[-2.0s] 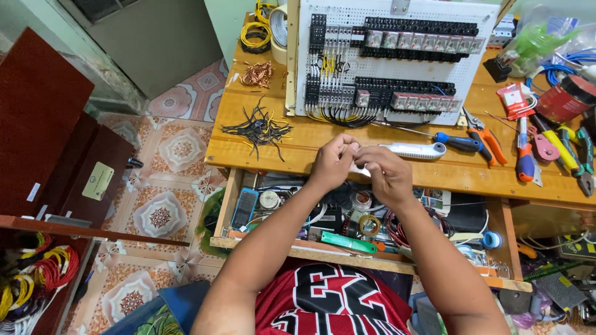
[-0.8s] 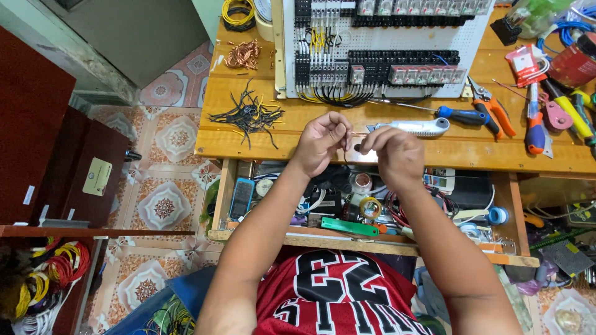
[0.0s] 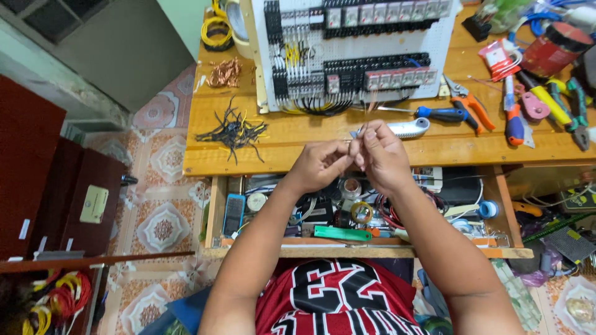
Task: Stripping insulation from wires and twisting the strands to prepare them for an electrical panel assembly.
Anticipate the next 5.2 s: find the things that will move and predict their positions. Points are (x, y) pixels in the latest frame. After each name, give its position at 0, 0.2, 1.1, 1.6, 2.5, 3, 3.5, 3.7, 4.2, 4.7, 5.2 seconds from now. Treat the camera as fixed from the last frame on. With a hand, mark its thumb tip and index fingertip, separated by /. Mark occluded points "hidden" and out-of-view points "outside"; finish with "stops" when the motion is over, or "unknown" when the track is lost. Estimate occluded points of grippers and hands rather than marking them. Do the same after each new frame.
black wire with bare copper strands: (363, 130) (362, 134) (383, 139) (381, 144) (389, 148) (382, 132) (378, 132) (377, 144) (385, 156) (405, 161) (410, 148)
left hand: (353, 156)/(352, 157) (357, 165)/(352, 167) (364, 164)/(363, 164) (368, 160)/(370, 156) (378, 175)/(373, 182) (369, 160)/(368, 156) (371, 164)/(367, 166) (372, 166)/(367, 170) (375, 171)/(369, 179) (383, 194)/(379, 200) (362, 170)/(365, 169)
right hand: (369, 128)/(364, 133) (365, 130)/(360, 135) (398, 113)/(389, 120) (391, 117)/(381, 123) (409, 106)/(400, 113) (400, 111)/(391, 117) (389, 113)/(382, 118) (387, 116)/(380, 122) (404, 105)/(394, 112) (465, 87)/(453, 94) (469, 75)/(460, 85)

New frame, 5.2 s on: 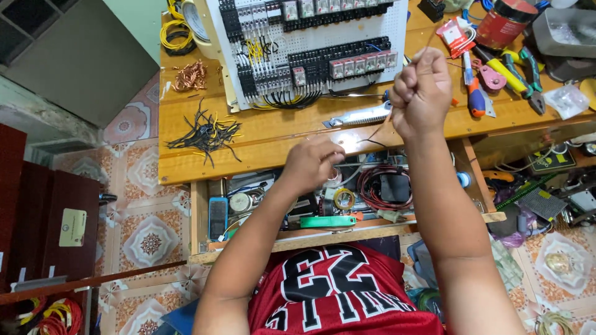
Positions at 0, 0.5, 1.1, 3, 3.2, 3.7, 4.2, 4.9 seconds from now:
black wire with bare copper strands: (380, 128) (364, 130) (353, 124) hidden hidden hidden (335, 100) (296, 124)
left hand: (338, 156)/(342, 155) (355, 142)/(359, 140) (347, 140)/(341, 157) (243, 125)/(238, 118) (261, 120)/(251, 103) (379, 155)/(385, 141) (314, 138)/(328, 145) (285, 130)/(301, 138)
right hand: (426, 52)/(419, 62) (388, 42)/(381, 51) (364, 44)/(364, 67) outside outside outside/(352, 12) outside (432, 73)/(429, 85)

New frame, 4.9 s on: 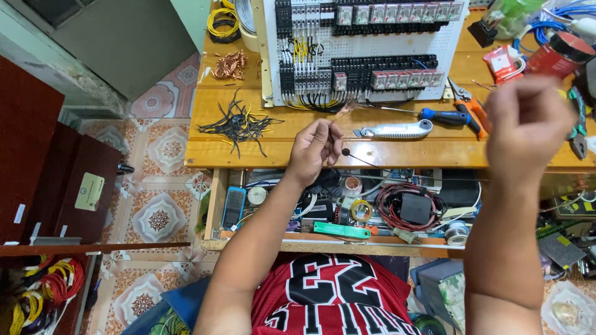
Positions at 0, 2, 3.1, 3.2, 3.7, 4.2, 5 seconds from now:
black wire with bare copper strands: (335, 121) (382, 120) (389, 124) (389, 123) (390, 126) (388, 123) (364, 127)
left hand: (324, 124)/(337, 136) (350, 131)/(351, 140) (354, 136)/(355, 144) (355, 135)/(354, 143) (354, 136)/(354, 144) (351, 132)/(354, 141) (347, 135)/(355, 143)
right hand: (491, 88)/(485, 100) outside outside outside/(427, 2) (413, 20)/(417, 23) outside (378, 134)/(370, 125)

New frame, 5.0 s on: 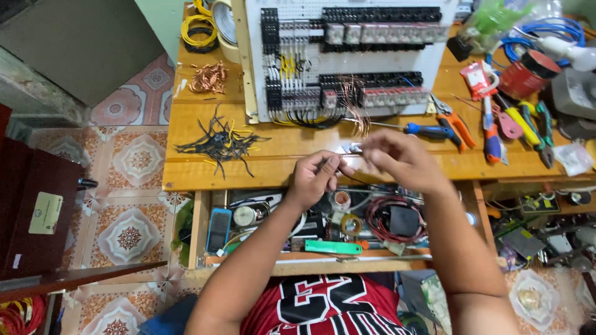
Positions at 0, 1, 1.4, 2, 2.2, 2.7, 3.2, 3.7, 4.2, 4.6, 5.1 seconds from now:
black wire with bare copper strands: (354, 149) (362, 151) (376, 167) (425, 158) (441, 155) (457, 109) (422, 71) (374, 148) (357, 157) (347, 162) (341, 162)
strip of black insulation: hidden hidden hidden hidden hidden (285, 148) (267, 148) stops
left hand: (337, 157)/(345, 164) (351, 178)/(348, 178) (375, 193)/(370, 195) (388, 236)/(392, 239) (403, 260)/(389, 261) (282, 149)/(282, 144) (268, 146)/(261, 126) (363, 163)/(368, 160) (354, 172)/(351, 168) (343, 172)/(339, 160) (336, 160)/(339, 159)
right hand: (370, 157)/(360, 148) (381, 137)/(371, 141) (380, 135)/(371, 139) (434, 107)/(430, 115) (493, 108)/(478, 113) (471, 86)/(455, 96) (429, 70)/(413, 81) (432, 78)/(418, 90) (437, 108)/(414, 92) (368, 174)/(367, 150) (349, 163)/(344, 163)

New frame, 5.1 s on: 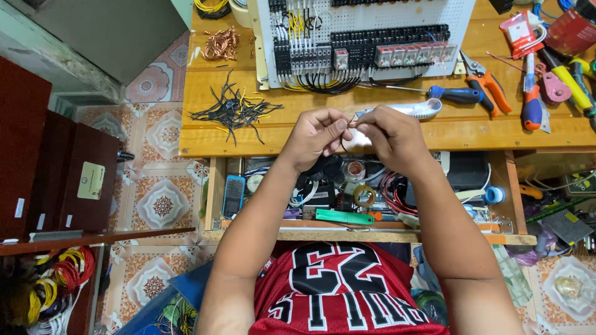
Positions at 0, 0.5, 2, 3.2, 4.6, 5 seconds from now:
left hand: (347, 121)/(351, 122) (352, 129)/(356, 117) (365, 138)/(358, 113) (350, 122)/(346, 102) (352, 124)/(353, 116) (343, 121)/(342, 125)
right hand: (359, 123)/(355, 124) (360, 124)/(357, 130) (362, 110)/(360, 104) (349, 135)/(356, 111) (354, 128)/(352, 123) (357, 128)/(357, 124)

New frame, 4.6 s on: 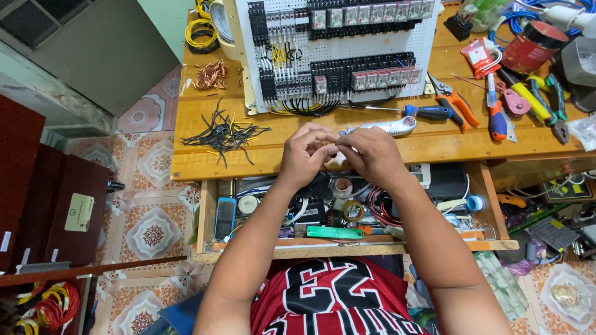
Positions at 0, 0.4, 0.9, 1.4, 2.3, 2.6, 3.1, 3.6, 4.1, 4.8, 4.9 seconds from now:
black wire with bare copper strands: (335, 142) (333, 142) (330, 141) (324, 131) (324, 136) (328, 139) (339, 141) (330, 142) (329, 134) (324, 127) (326, 127)
left hand: (336, 143)/(336, 136) (328, 141)/(327, 144) (323, 139)/(321, 145) (301, 126)/(302, 133) (311, 131)/(311, 137) (315, 134)/(315, 138) (319, 140)/(319, 141) (315, 137)/(315, 139) (310, 135)/(311, 138) (311, 128)/(311, 130) (314, 128)/(314, 130)
right hand: (338, 147)/(336, 143) (340, 146)/(341, 143) (355, 141)/(357, 139) (378, 140)/(381, 122) (355, 136)/(357, 129) (371, 123)/(376, 125) (393, 118)/(397, 123) (432, 105)/(436, 106) (475, 90)/(477, 96) (399, 180)/(391, 170) (347, 201)/(340, 195)

